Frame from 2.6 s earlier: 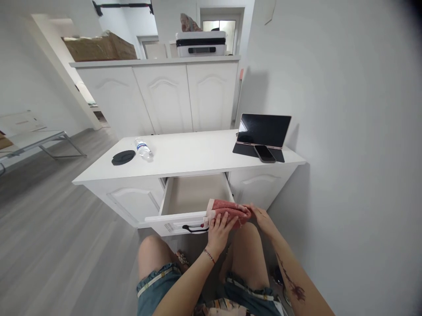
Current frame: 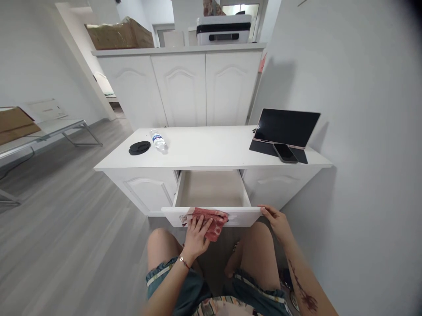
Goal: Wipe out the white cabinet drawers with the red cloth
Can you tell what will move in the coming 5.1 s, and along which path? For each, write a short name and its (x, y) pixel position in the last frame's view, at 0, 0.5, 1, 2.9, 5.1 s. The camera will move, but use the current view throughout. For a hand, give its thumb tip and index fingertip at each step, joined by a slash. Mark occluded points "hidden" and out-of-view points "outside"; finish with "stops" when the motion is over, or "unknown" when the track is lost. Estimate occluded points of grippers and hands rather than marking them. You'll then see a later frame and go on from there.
red patterned cloth: (208, 220) (229, 219) (247, 231) (183, 254) (210, 271)
white drawer with black handle: (211, 200) (211, 200) (211, 200) (209, 180) (211, 179)
left hand: (206, 235)/(210, 219) (231, 237)/(235, 221) (247, 251)/(256, 239) (171, 256)/(170, 252) (182, 270)/(187, 260)
right hand: (261, 208)/(257, 207) (261, 206)/(257, 206) (264, 208)/(259, 203) (208, 183)/(208, 184) (214, 215)/(214, 210)

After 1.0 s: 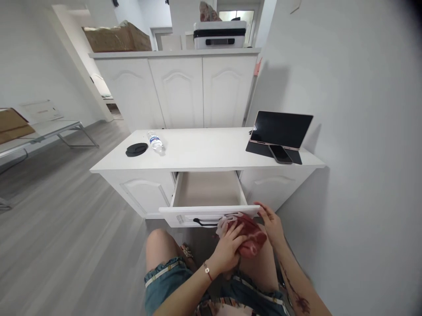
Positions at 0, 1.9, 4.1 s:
red patterned cloth: (244, 232) (180, 256) (207, 273)
white drawer with black handle: (208, 201) (206, 181) (208, 181)
left hand: (243, 251)/(252, 239) (167, 258)/(167, 254) (179, 272)/(185, 262)
right hand: (259, 208)/(255, 204) (205, 185)/(205, 185) (211, 217)/(211, 211)

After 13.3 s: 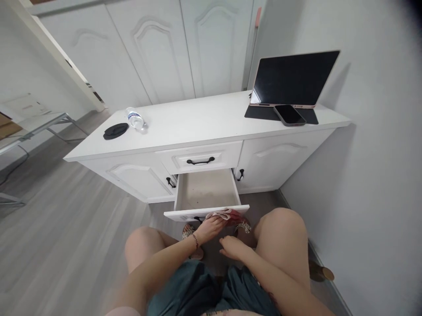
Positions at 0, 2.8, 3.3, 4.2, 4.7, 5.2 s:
red patterned cloth: (228, 217) (233, 212) (201, 215) (160, 221) (179, 238) (183, 242)
white drawer with black handle: (207, 201) (207, 201) (207, 201) (207, 197) (206, 195) (205, 187)
left hand: (221, 229)/(229, 222) (228, 216)/(226, 210) (193, 218)/(196, 207) (157, 228)/(156, 217) (173, 252)/(170, 243) (170, 257)/(166, 256)
right hand: (222, 251)/(222, 246) (222, 259)/(222, 254) (219, 259)/(220, 254) (209, 218)/(210, 215) (209, 212)/(210, 212) (208, 199)/(208, 198)

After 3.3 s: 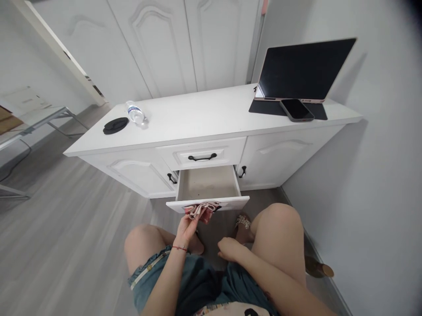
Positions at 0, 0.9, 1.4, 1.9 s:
red patterned cloth: (202, 212) (161, 217) (180, 234) (184, 238)
white drawer with black handle: (208, 192) (207, 194) (206, 192) (205, 184)
left hand: (194, 214)/(198, 204) (158, 224)/(157, 213) (174, 248)/(171, 239) (171, 252)/(167, 252)
right hand: (220, 255)/(221, 250) (210, 214)/(211, 211) (210, 209)/(211, 208) (209, 195)/(210, 194)

